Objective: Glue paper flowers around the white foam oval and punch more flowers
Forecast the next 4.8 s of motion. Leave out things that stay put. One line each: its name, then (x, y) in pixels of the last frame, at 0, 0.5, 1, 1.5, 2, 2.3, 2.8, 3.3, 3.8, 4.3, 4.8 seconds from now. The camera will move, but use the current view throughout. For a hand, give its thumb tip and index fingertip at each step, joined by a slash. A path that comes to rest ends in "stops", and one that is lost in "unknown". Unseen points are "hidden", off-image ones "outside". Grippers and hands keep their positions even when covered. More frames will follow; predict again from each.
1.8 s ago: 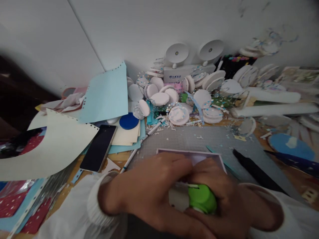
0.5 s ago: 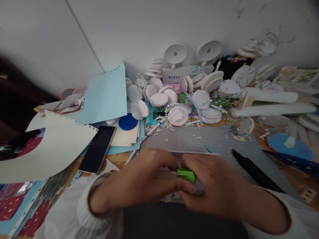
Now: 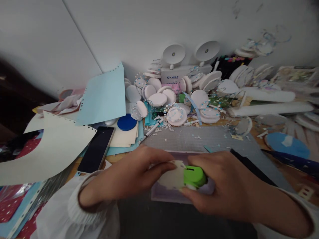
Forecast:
green craft punch: (194, 177) (197, 192) (196, 196) (189, 171) (190, 174) (196, 167) (192, 172) (193, 181) (198, 183) (197, 179) (198, 184)
cream paper piece with punched holes: (172, 176) (175, 190) (175, 189) (173, 175) (175, 173) (167, 182) (174, 184) (179, 188) (181, 190) (182, 181) (180, 186)
left hand: (177, 168)/(175, 179) (183, 180)/(182, 189) outside/(189, 192) (191, 202)/(177, 182) (171, 176)/(171, 180) (167, 177)/(167, 175) (172, 176)/(177, 181) (175, 179)/(186, 181) (204, 221)/(196, 171) (206, 205)/(202, 175) (193, 192)/(200, 171)
right hand: (185, 184)/(196, 181) (183, 202)/(203, 203) (180, 209)/(203, 212) (177, 180)/(193, 184) (187, 189)/(180, 168) (192, 183)/(185, 162) (189, 183)/(185, 167) (189, 194)/(186, 177) (195, 190)/(194, 183) (196, 183)/(192, 178) (194, 197)/(189, 178)

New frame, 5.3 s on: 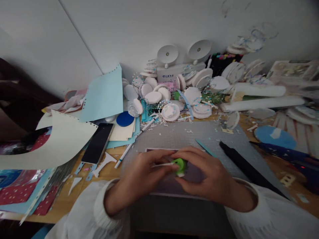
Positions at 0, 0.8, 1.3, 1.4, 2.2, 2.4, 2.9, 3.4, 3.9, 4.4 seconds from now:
green craft punch: (180, 167) (179, 167) (181, 166) (181, 166) (181, 162) (178, 162) (178, 164) (185, 154) (178, 148) (175, 137)
cream paper piece with punched holes: (165, 165) (166, 159) (165, 164) (166, 166) (166, 161) (164, 158) (166, 156) (150, 165) (130, 186) (144, 200)
pink rectangular tray: (178, 173) (178, 173) (178, 173) (178, 173) (178, 173) (178, 173) (178, 173) (177, 170) (166, 151) (167, 143)
left hand: (177, 167)/(180, 155) (171, 160)/(181, 155) (177, 170)/(182, 155) (180, 178)/(183, 155) (179, 168)/(185, 153) (172, 163)/(180, 153) (172, 159)/(176, 153) (148, 150)/(153, 149) (128, 175)/(132, 168) (145, 194)/(146, 194)
right hand: (178, 175)/(173, 158) (175, 178)/(174, 160) (180, 172)/(176, 165) (180, 172)/(176, 166) (181, 168)/(176, 159) (178, 170)/(173, 157) (179, 170)/(173, 155) (182, 161)/(181, 149) (175, 155)/(173, 146) (175, 144)/(172, 136)

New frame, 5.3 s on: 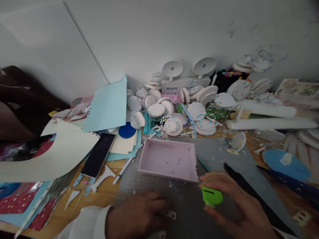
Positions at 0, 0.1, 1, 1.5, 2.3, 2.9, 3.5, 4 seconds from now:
green craft punch: (212, 196) (214, 197) (211, 184) (209, 184) (212, 168) (206, 176) stops
cream paper piece with punched holes: (159, 234) (155, 235) outside outside (167, 218) (171, 222) stops
narrow punched paper strip: (169, 214) (172, 215) (121, 209) hidden hidden hidden hidden hidden
left hand: (168, 230)/(169, 230) (173, 236)/(171, 234) unknown
right hand: (206, 202)/(204, 187) (207, 202)/(205, 187) (205, 190)/(206, 178) (203, 190)/(204, 178) (201, 172)/(205, 161) (182, 209)/(176, 211) (184, 220)/(173, 204) (193, 221)/(180, 208)

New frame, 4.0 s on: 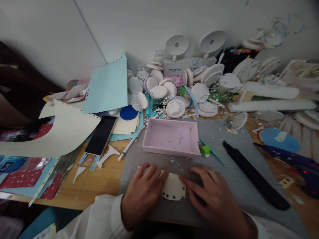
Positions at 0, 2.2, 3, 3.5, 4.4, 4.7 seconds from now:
black utility knife: (255, 175) (240, 189) (212, 201) (208, 188) (197, 180) (188, 175)
left hand: (163, 182)/(168, 172) (177, 216)/(186, 183) (164, 193)/(172, 174) (164, 192)/(173, 175) (160, 187)/(171, 176) (160, 186)/(171, 180)
right hand: (192, 187)/(181, 177) (242, 199)/(237, 187) (225, 215)/(209, 197) (222, 197)/(207, 185) (207, 185)/(193, 176) (196, 180)/(185, 172)

